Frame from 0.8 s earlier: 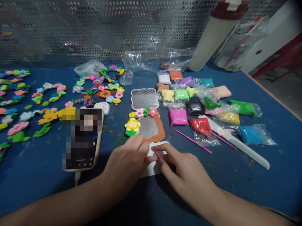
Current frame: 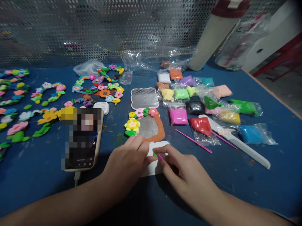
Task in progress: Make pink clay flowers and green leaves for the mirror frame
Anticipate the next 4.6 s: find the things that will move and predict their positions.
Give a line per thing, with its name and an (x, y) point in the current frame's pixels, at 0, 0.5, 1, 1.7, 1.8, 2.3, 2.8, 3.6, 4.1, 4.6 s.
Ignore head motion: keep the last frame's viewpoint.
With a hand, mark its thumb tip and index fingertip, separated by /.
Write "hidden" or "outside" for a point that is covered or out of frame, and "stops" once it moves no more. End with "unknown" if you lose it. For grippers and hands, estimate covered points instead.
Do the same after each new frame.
pink plastic sculpting knife: (160, 157) (163, 159) (164, 148) (159, 152) (159, 152) (158, 154) (161, 156) (157, 150) (158, 148) (156, 149)
left hand: (152, 154)/(142, 158) (152, 154)/(143, 157) (154, 157)/(142, 158) (154, 156)/(144, 160) (152, 156)/(145, 160) (150, 156)/(145, 160) (153, 155)/(145, 159) (149, 156)/(136, 157) (157, 159)/(141, 156) (157, 158)/(142, 155)
right hand: (162, 162)/(158, 163) (165, 164)/(160, 165) (172, 149)/(168, 154) (174, 159)/(167, 157) (175, 162)/(167, 159) (178, 164)/(169, 162) (177, 162)/(169, 161) (167, 150)/(161, 148) stops

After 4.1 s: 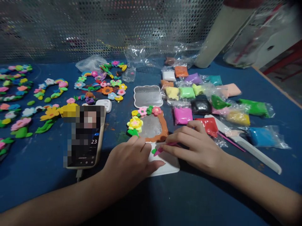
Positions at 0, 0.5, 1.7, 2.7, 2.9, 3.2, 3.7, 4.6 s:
pink plastic sculpting knife: (163, 149) (160, 149) (162, 150) (163, 147) (164, 148) (176, 148) (177, 155) (173, 155)
green clay leaf: (154, 151) (154, 151) (154, 151) (156, 151) (156, 151) (162, 152) (161, 145) (164, 151)
left hand: (160, 160)/(144, 156) (161, 159)/(145, 155) (159, 152)/(150, 153) (161, 157)/(152, 151) (163, 160)/(151, 154) (148, 137)/(154, 148) (161, 145)/(155, 159) (168, 147)/(155, 165)
right hand: (172, 150)/(163, 149) (170, 150)/(163, 149) (173, 144)/(164, 147) (171, 146)/(164, 147) (173, 145)/(165, 146) (185, 143)/(173, 146) (184, 150)/(172, 153) (162, 155)/(162, 154)

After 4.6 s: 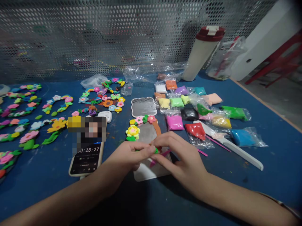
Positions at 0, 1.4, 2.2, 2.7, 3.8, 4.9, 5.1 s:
pink plastic sculpting knife: (162, 156) (162, 156) (162, 156) (162, 156) (162, 156) (162, 150) (160, 149)
green clay leaf: (156, 151) (156, 117) stops
green clay leaf: (137, 151) hidden hidden hidden hidden hidden (161, 182)
left hand: (158, 146)/(150, 163) (154, 137)/(151, 157) (153, 141)/(153, 163) (159, 146)/(155, 169) (156, 155)/(152, 166) (157, 172)/(157, 175) (159, 178)/(159, 181)
right hand: (154, 153)/(153, 152) (157, 116)/(157, 118) (155, 116)/(159, 120) (157, 118)/(155, 118) (165, 131)/(160, 131) (174, 151)/(165, 153) (174, 150)/(163, 151)

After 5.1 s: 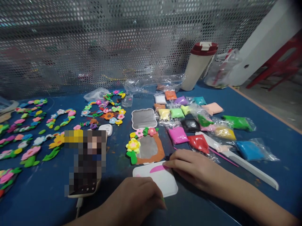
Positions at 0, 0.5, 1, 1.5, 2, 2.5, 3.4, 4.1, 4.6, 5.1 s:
pink plastic sculpting knife: (162, 167) (163, 159) (168, 148) (168, 150) (166, 153) (166, 154) (167, 155) stops
green clay leaf: (164, 207) (162, 195) (154, 163) (146, 167) hidden hidden hidden (165, 194) hidden hidden
left hand: (162, 202)/(161, 206) (162, 201)/(163, 204) (155, 160)/(156, 167) (158, 170)/(151, 174) (158, 177)/(152, 191) (158, 177)/(153, 205) (164, 195)/(166, 200) (164, 198)/(161, 205) (166, 196)/(162, 210) (165, 201)/(164, 206)
right hand: (177, 168)/(165, 168) (179, 158)/(169, 160) (181, 151)/(173, 151) (180, 151)/(172, 152) (180, 152)/(172, 155) (180, 153)/(172, 155) (179, 154)/(172, 156) stops

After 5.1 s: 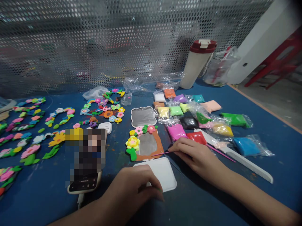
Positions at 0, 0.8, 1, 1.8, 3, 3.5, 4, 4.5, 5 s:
pink plastic sculpting knife: (165, 153) (165, 151) (164, 159) hidden hidden hidden hidden hidden hidden
green clay leaf: hidden (156, 161) (154, 168) (165, 178) (162, 178) (163, 175) (163, 173) (161, 172) (161, 170)
left hand: (163, 195)/(163, 199) (150, 156)/(160, 170) (156, 167)/(157, 179) (163, 176)/(164, 184) (163, 178)/(162, 190) (162, 176)/(162, 189) (160, 173)/(161, 185) (153, 175)/(160, 170) (153, 176)/(159, 167)
right hand: (177, 150)/(169, 154) (177, 149)/(170, 152) (175, 157)/(168, 160) (164, 183)/(154, 170) (165, 179)/(157, 174) (163, 180)/(155, 171) (166, 176)/(158, 170) (165, 176)/(157, 167) (167, 173)/(157, 166)

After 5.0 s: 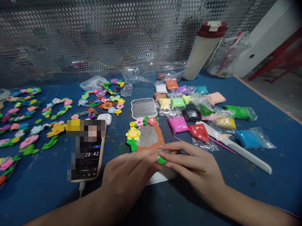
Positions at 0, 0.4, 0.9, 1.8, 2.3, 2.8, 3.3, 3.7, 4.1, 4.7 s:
pink plastic sculpting knife: hidden hidden (156, 163) (156, 163) (156, 163) (164, 166) (166, 163) (162, 155) (160, 154) (160, 151)
green clay leaf: (161, 161) (161, 162) (161, 158) (157, 157) stops
left hand: (154, 166)/(160, 158) (151, 167)/(160, 160) (146, 160)/(153, 153) (147, 167)/(151, 169) (148, 166)/(153, 166) (146, 158)/(155, 148) (144, 154)/(150, 149) (149, 157)/(151, 154) (145, 156)/(152, 153) (143, 158)/(151, 155)
right hand: (168, 164)/(159, 156) (168, 164)/(158, 157) (166, 161)/(157, 155) (164, 155)/(162, 158) (169, 156)/(166, 153) (172, 162)/(172, 168) (175, 157)/(171, 165) (172, 152)/(167, 154) (173, 151)/(166, 154) (173, 152)/(165, 153)

